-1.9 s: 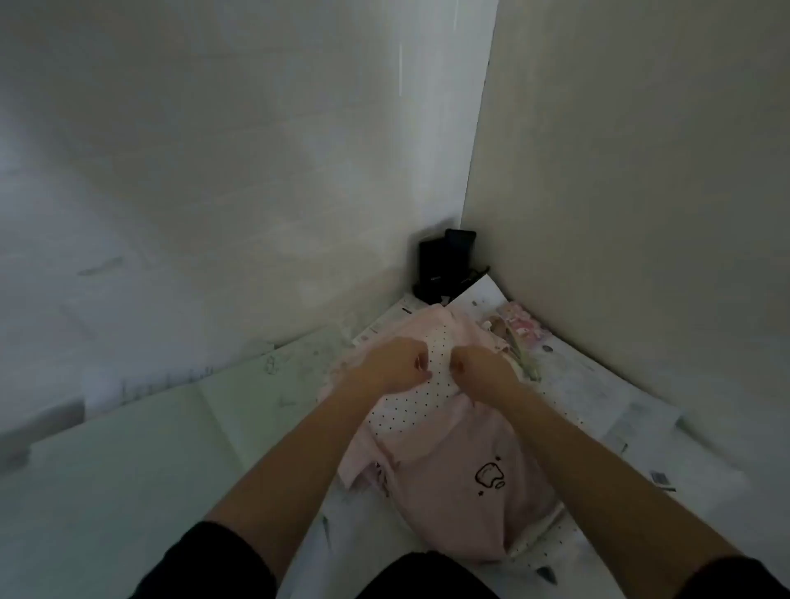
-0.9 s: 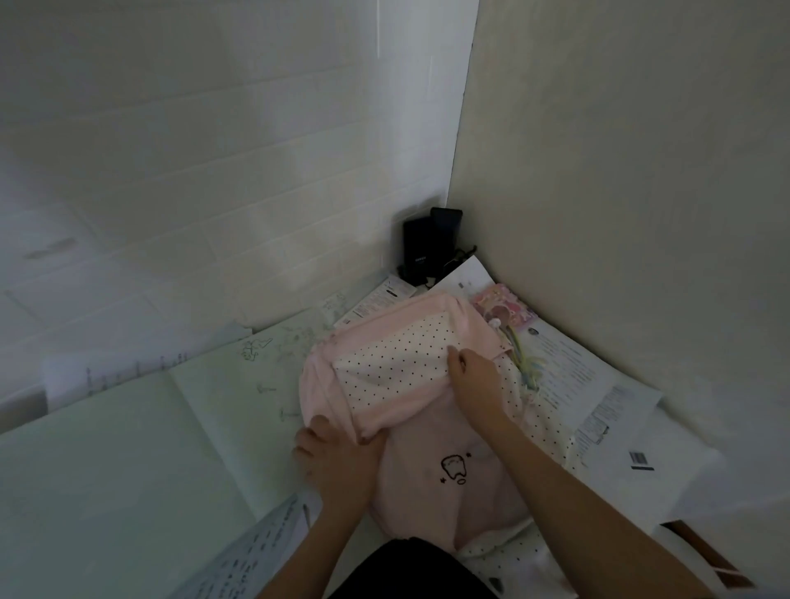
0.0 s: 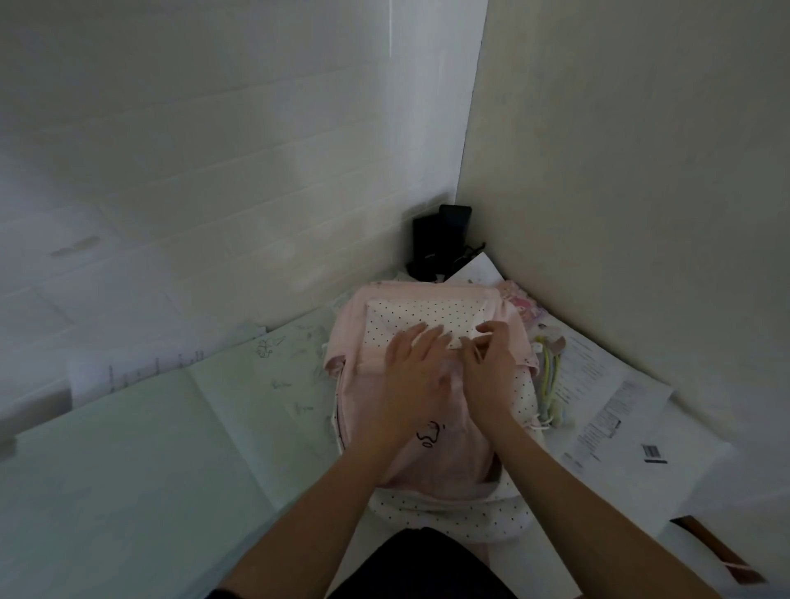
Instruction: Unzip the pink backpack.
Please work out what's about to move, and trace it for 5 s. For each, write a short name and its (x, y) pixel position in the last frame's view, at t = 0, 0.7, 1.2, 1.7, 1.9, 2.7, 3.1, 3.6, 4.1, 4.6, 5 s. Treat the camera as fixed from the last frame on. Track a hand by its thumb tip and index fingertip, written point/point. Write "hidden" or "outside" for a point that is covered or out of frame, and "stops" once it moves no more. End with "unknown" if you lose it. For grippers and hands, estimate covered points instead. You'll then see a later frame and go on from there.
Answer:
pink polka-dot backpack: (432, 408) (434, 409) (436, 411) (434, 410) (434, 412) (432, 414) (435, 417) (437, 418) (438, 410) (447, 335) (499, 276)
left hand: (445, 377)/(445, 340) (434, 366)/(451, 364) (337, 362)/(341, 353) (361, 368)/(371, 378) (348, 366)/(350, 371) (355, 473)/(390, 420) (376, 419)/(378, 415) (366, 389)/(336, 377) (378, 388)/(385, 391) (400, 281)/(414, 271) (443, 256)/(503, 276)
right hand: (469, 337)/(476, 330) (452, 376)/(461, 375) (478, 372)/(487, 379) (457, 345)/(447, 325) (463, 336)/(456, 331) (477, 414)/(468, 398) (453, 401)/(458, 392) (476, 374)/(507, 361) (438, 387)/(459, 351) (458, 325)/(449, 275) (532, 215)/(505, 206)

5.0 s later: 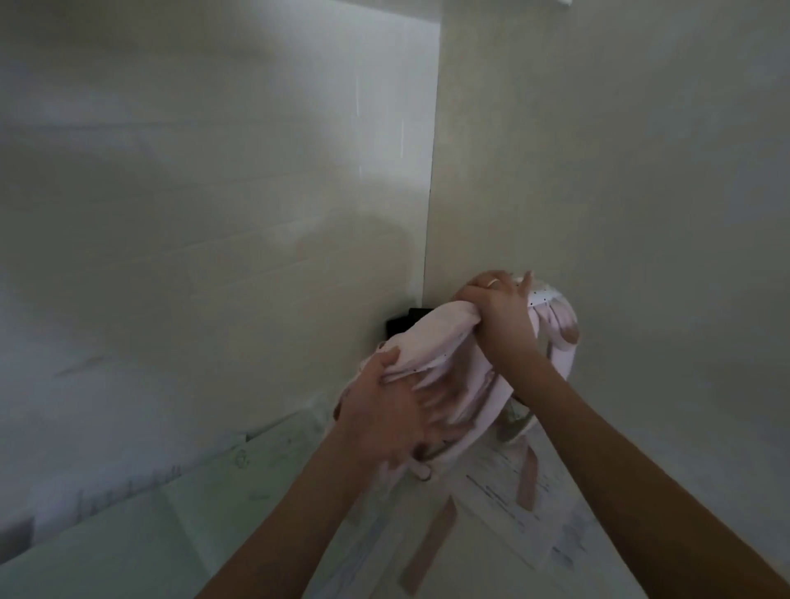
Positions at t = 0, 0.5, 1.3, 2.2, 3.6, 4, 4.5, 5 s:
pink polka-dot backpack: (459, 368) (468, 423) (513, 404) (602, 348) (617, 340) (629, 329) (613, 328) (597, 324)
pile of white printed papers: (518, 506) (518, 506) (518, 506) (518, 506) (551, 427) (538, 446) (547, 438) (503, 476)
small pink spiral notebook: (485, 388) (485, 388) (485, 388) (485, 388) (485, 388) (453, 415) (455, 418) (423, 437)
left hand: (412, 354)/(461, 368) (429, 368)/(435, 267) (516, 316)/(495, 299) (519, 444)/(527, 438) (572, 446)/(536, 415) (540, 497)/(498, 442) (577, 462)/(539, 445) (501, 506)/(482, 493)
right hand: (480, 317)/(458, 310) (444, 349)/(435, 343) (531, 350)/(536, 336) (682, 349)/(674, 333) (694, 324)/(666, 273) (700, 300)/(671, 246) (683, 308)/(657, 257) (659, 300)/(638, 249)

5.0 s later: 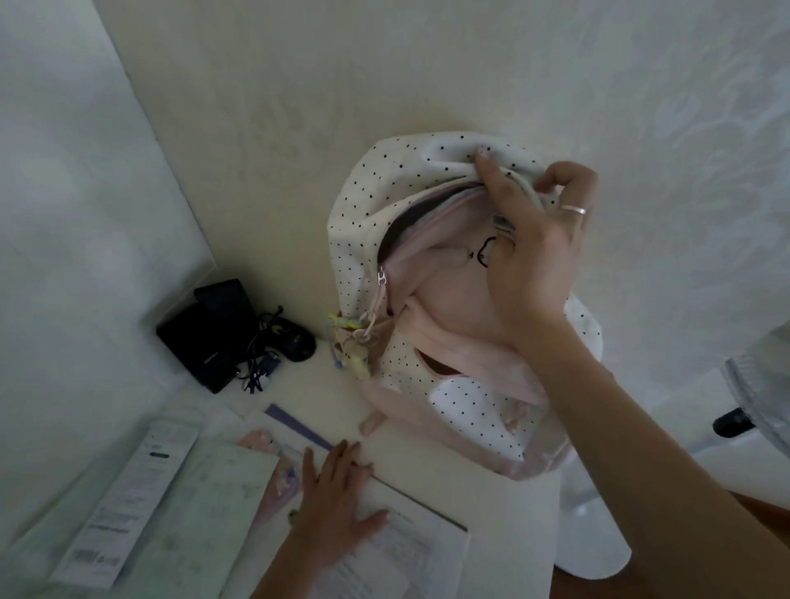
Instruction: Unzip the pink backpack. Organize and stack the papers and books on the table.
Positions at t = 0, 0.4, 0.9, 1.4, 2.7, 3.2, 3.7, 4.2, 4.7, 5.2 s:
pink polka-dot backpack: (457, 303) (407, 324) (427, 325) (428, 331) (373, 400) stops
green "I love you" note: (185, 525) (185, 525) (185, 525) (185, 525) outside outside outside outside outside outside
pile of white printed papers: (377, 537) (362, 570) outside stops
white barcode label: (127, 503) (127, 503) (127, 503) (127, 503) outside outside stops
left hand: (387, 512)/(365, 492) (373, 535)/(350, 521) (422, 430)/(393, 371) (377, 445)/(373, 374) outside outside outside outside outside outside
right hand: (526, 231)/(491, 152) (472, 252)/(430, 200) (385, 329)/(342, 277) (392, 337)/(369, 301) outside outside outside outside outside outside

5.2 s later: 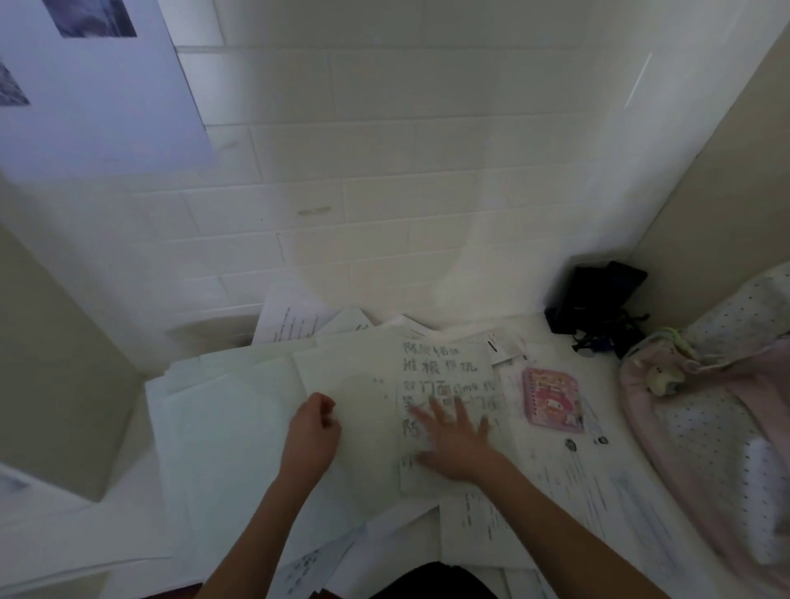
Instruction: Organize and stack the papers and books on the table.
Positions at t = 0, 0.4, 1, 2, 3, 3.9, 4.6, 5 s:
green "I love you" note: (451, 414) (473, 413) stops
green sheets with circles and large characters: (296, 438) (296, 438) (308, 431) (331, 426) (358, 421) (426, 377) (383, 346) (393, 329)
left hand: (334, 423)/(332, 407) (282, 424)/(201, 423) (229, 387)/(229, 416) (357, 374)/(298, 347) (337, 379)/(295, 361) (378, 378)/(385, 382) (345, 320)/(344, 309) (349, 315)/(359, 311)
right hand: (413, 447)/(415, 401) (419, 442)/(403, 400) (335, 473)/(334, 408) (344, 403)/(365, 407) (391, 372)/(393, 390) (458, 362)/(461, 351) (442, 342)/(445, 335) (444, 332)/(443, 321)

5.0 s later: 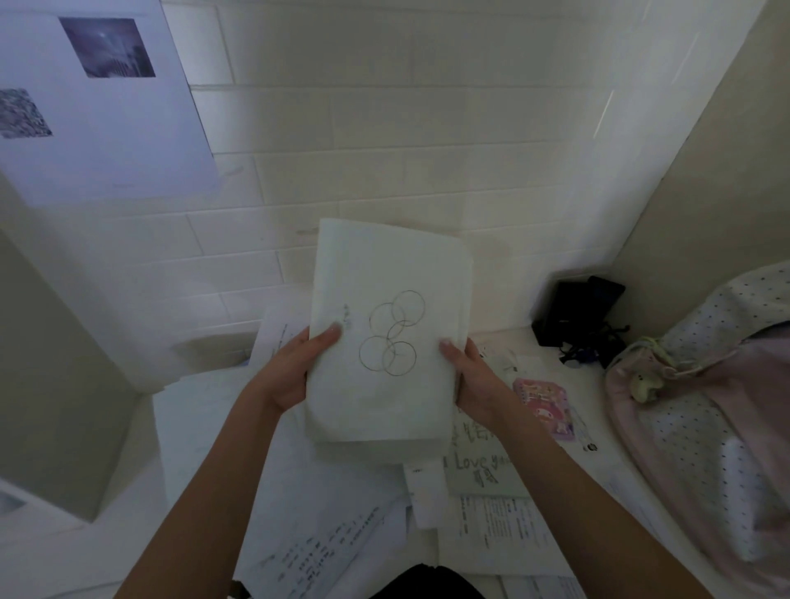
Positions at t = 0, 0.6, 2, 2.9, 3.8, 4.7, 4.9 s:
green "I love you" note: (481, 455) (481, 455) (481, 455) (484, 399) (465, 398) hidden hidden
green sheets with circles and large characters: (389, 336) (402, 294) (414, 335) (487, 401) (456, 402) (509, 431) (513, 430)
white printed test sheet: (426, 488) (426, 488) (426, 488) (426, 488) (426, 488) (402, 428) (398, 406)
left hand: (347, 325)/(355, 323) (375, 312)/(369, 292) (408, 356)/(416, 368) (428, 407)/(425, 413) (410, 414)/(413, 396) (364, 400)/(349, 401) (364, 383)/(361, 386)
right hand: (437, 341)/(435, 332) (446, 293)/(448, 280) (435, 396)/(424, 378) (527, 448)/(531, 418) (483, 423)/(489, 430) (467, 463)/(493, 397) (403, 532)/(404, 429)

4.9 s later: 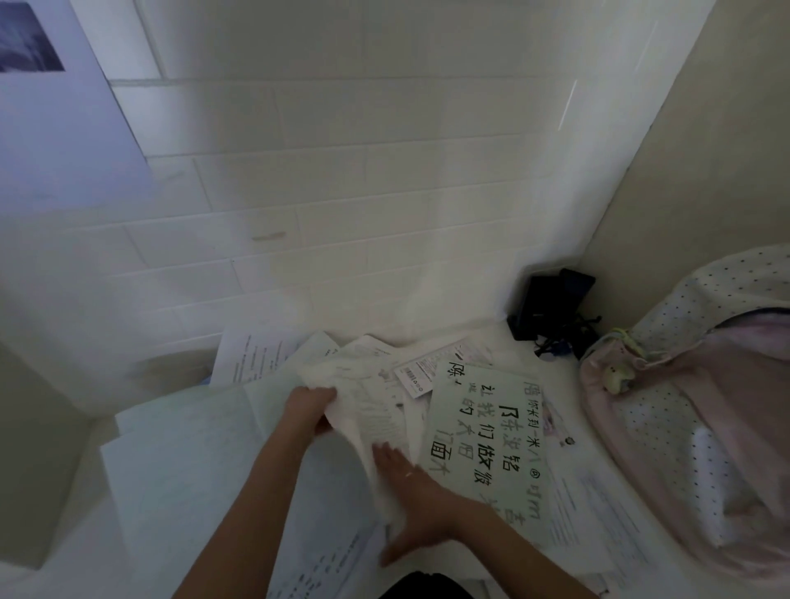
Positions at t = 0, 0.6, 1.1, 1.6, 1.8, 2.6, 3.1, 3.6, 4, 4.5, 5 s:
white printed test sheet: (364, 426) (393, 361) (353, 349) (464, 417) (481, 453) (477, 496) stops
large green sheet with small handwriting: (222, 475) (222, 475) (222, 475) (222, 475) (222, 475) (260, 480) (243, 508) (240, 512) (325, 457) (360, 453) (434, 423)
left hand: (335, 394)/(332, 397) (381, 345)/(401, 368) (341, 349)/(342, 337) (402, 384)/(396, 381) (416, 426)/(406, 419) (221, 453)/(137, 478) (152, 480)/(136, 499) (221, 416)/(226, 410) (277, 402)/(285, 418) (360, 452)/(361, 420) (284, 437)/(226, 401)
right hand: (380, 550)/(379, 440) (409, 381)/(395, 370) (385, 416)/(427, 355) (502, 432)/(508, 424) (508, 471)/(535, 461) (356, 488)/(377, 422) (358, 481)/(380, 429) (249, 453)/(268, 428) (363, 415)/(391, 386) (343, 426)/(367, 399) (467, 409)/(498, 404)

